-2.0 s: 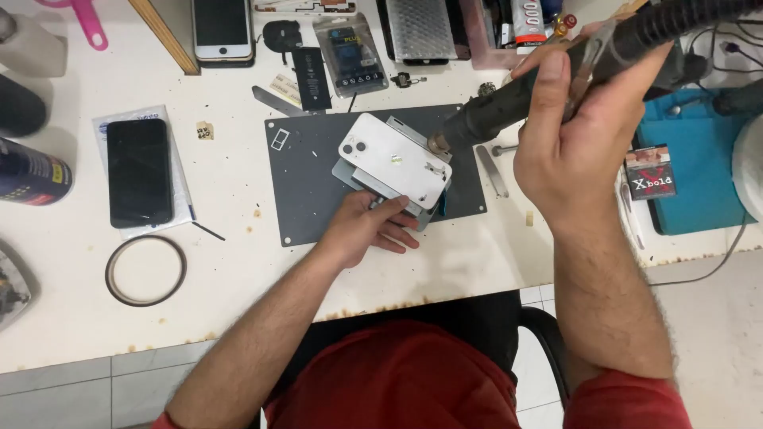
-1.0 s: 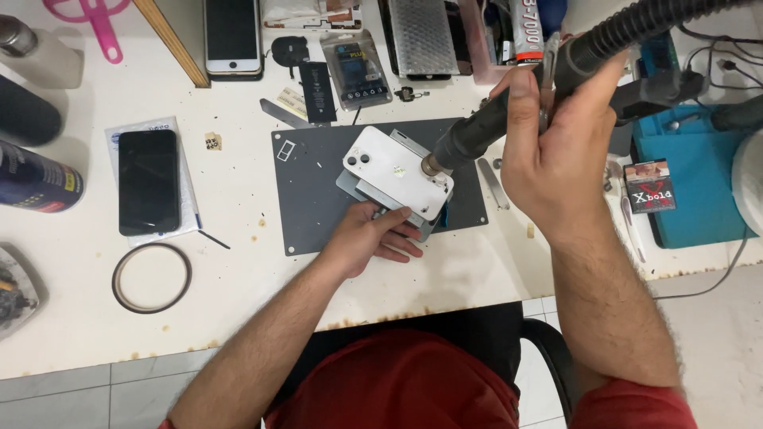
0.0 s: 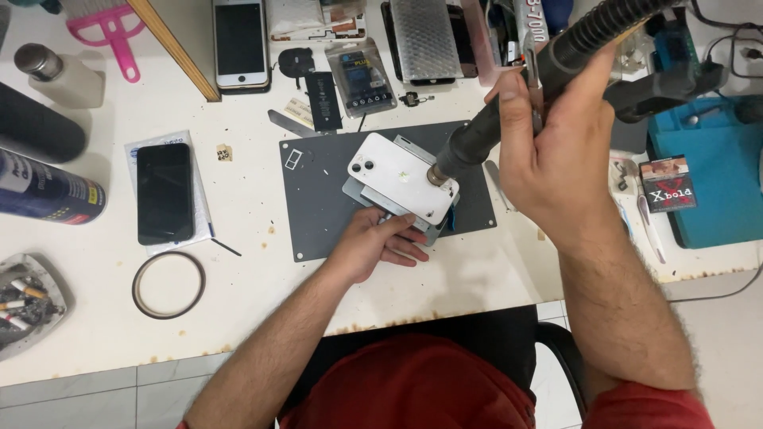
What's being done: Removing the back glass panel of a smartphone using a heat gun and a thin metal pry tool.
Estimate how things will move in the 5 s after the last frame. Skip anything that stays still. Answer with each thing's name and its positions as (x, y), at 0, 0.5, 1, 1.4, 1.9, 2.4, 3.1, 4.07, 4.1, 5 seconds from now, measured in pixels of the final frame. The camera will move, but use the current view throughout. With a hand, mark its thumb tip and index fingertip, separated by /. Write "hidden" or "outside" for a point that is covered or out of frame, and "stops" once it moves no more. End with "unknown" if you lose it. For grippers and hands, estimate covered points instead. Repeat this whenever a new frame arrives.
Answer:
black heat gun: (494, 119) (492, 120) (494, 117) (493, 115) (492, 115) (463, 102) (490, 119) (466, 102) (465, 102) (442, 96)
thin metal pry tool: (533, 79) (530, 82) (534, 81) (534, 78) (530, 71) (499, 61) (528, 78) (499, 61) (498, 61) (473, 46)
right hand: (510, 79)/(585, 7) (508, 80)/(578, 13) (513, 81)/(596, 10) (510, 80)/(576, 13) (508, 72)/(563, 15) (474, 54)/(526, 4) (508, 83)/(550, 34) (479, 61)/(527, 8) (478, 57)/(525, 5) (451, 44)/(491, 5)

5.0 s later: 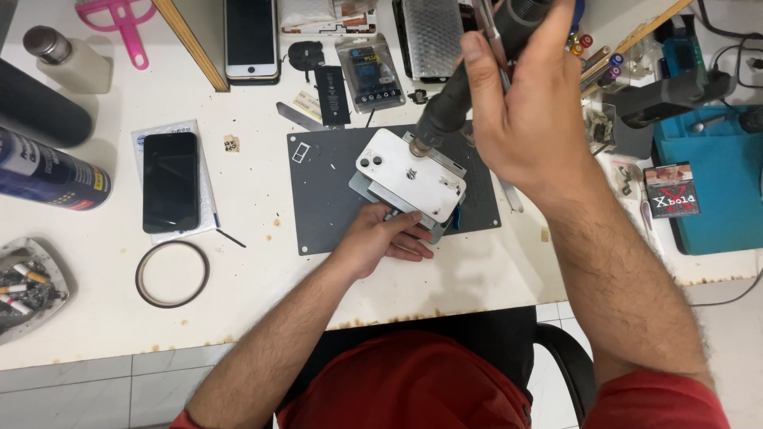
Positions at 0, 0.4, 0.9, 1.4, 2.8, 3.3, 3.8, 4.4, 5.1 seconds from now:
black heat gun: (459, 91) (489, 116) (493, 116) (492, 120) (497, 103) (493, 116) (494, 119) (515, 118) (464, 87)
thin metal pry tool: (494, 40) (522, 74) (527, 75) (528, 81) (536, 59) (537, 72) (536, 76) (564, 77) (507, 35)
left hand: (422, 213)/(420, 222) (422, 214)/(423, 221) (423, 213)/(419, 222) (408, 226)/(421, 224) stops
right hand: (472, 38)/outside (504, 74)/(552, 28) (509, 78)/(547, 40) (503, 80)/(544, 39) (514, 58)/(558, 9) (511, 73)/(557, 23) (511, 78)/(553, 33) (538, 76)/(599, 17) (481, 34)/(520, 30)

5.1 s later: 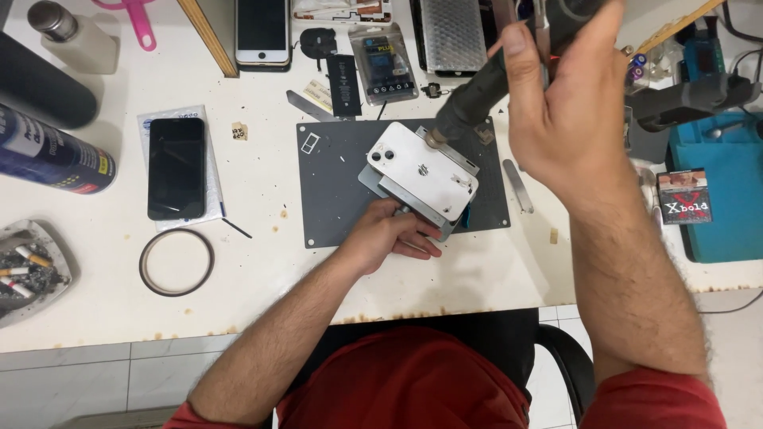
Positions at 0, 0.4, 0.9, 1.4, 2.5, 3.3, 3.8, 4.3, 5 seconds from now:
black heat gun: (491, 83) (508, 109) (524, 131) (534, 139) (521, 122) (509, 100) hidden hidden hidden
thin metal pry tool: (541, 30) (560, 60) (572, 94) (575, 101) (567, 80) (559, 53) hidden hidden hidden
left hand: (417, 224)/(427, 224) (417, 225)/(430, 224) (419, 223)/(427, 224) (419, 224)/(425, 225) (416, 226)/(427, 222) (417, 224)/(426, 223) (421, 219)/(426, 217) (415, 215)/(411, 218) (434, 205)/(410, 214)
right hand: (514, 28)/(555, 26) (533, 62)/(581, 14) (545, 95)/(591, 42) (547, 101)/(603, 50) (539, 81)/(590, 37) (533, 50)/(580, 10) unknown

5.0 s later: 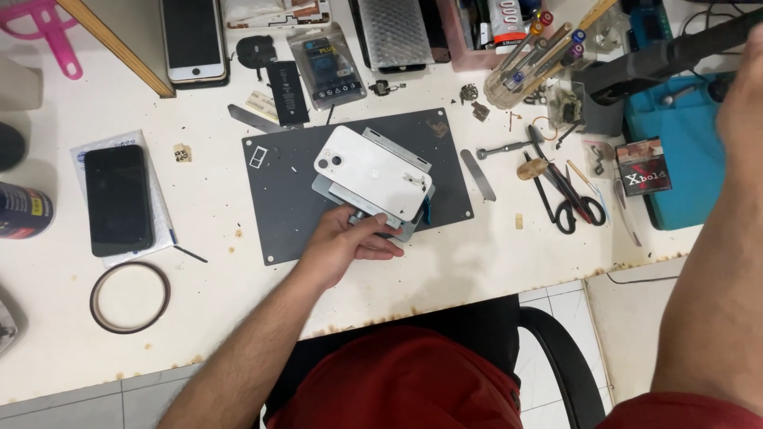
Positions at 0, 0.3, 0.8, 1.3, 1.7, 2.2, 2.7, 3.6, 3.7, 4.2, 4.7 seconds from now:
thin metal pry tool: hidden (546, 174) (441, 196) (437, 194) (434, 188) (433, 187) stops
left hand: (386, 215)/(365, 225) (387, 215)/(376, 229) (386, 214)/(384, 223) stops
right hand: (749, 44)/(749, 30) (542, 182)/(556, 162) (450, 204)/(446, 195) (446, 198)/(451, 196) (448, 190)/(449, 191) (439, 191)/(446, 187) (444, 187)/(447, 182) (444, 185)/(449, 180) (445, 184)/(450, 179) (441, 189)/(448, 192) (443, 185)/(452, 181)

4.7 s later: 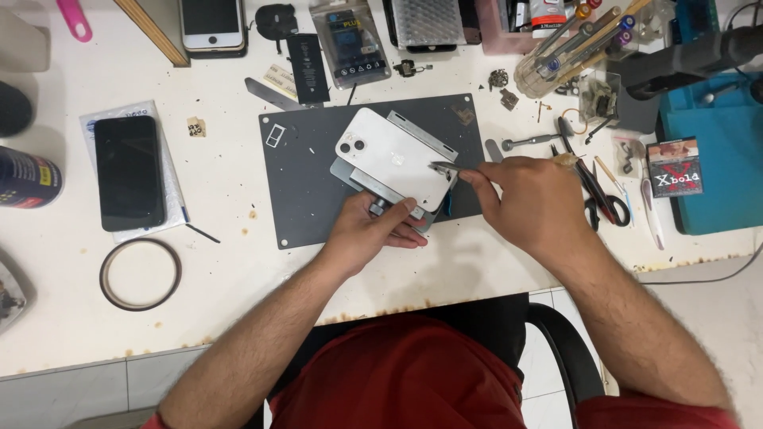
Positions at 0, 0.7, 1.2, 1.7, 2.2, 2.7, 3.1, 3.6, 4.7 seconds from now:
thin metal pry tool: (460, 169) (456, 178) (462, 169) (463, 177) (475, 148) (454, 154) (481, 159) (464, 181) (459, 172)
right hand: (474, 173)/(482, 169) (464, 191)/(477, 182) (470, 178)/(487, 180) (480, 187)/(473, 178) (489, 157)/(482, 147) (472, 148)/(436, 152) (478, 172)/(474, 157) (485, 197)/(472, 185) (480, 188)/(468, 174)

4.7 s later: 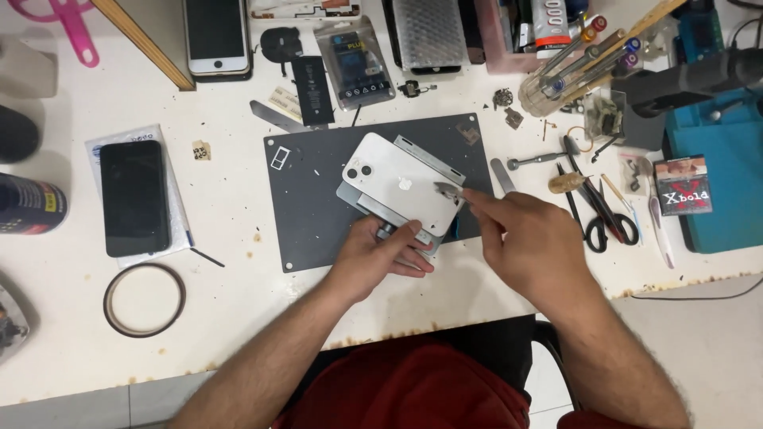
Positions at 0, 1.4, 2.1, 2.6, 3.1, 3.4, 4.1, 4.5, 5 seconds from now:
right hand: (485, 211)/(473, 196) (492, 217)/(481, 202) (484, 233)/(475, 212) (484, 231)/(475, 210) (487, 231)/(475, 210) (484, 230)/(474, 211) (496, 225)/(484, 207) (496, 226)/(481, 214) (488, 219)/(475, 204)

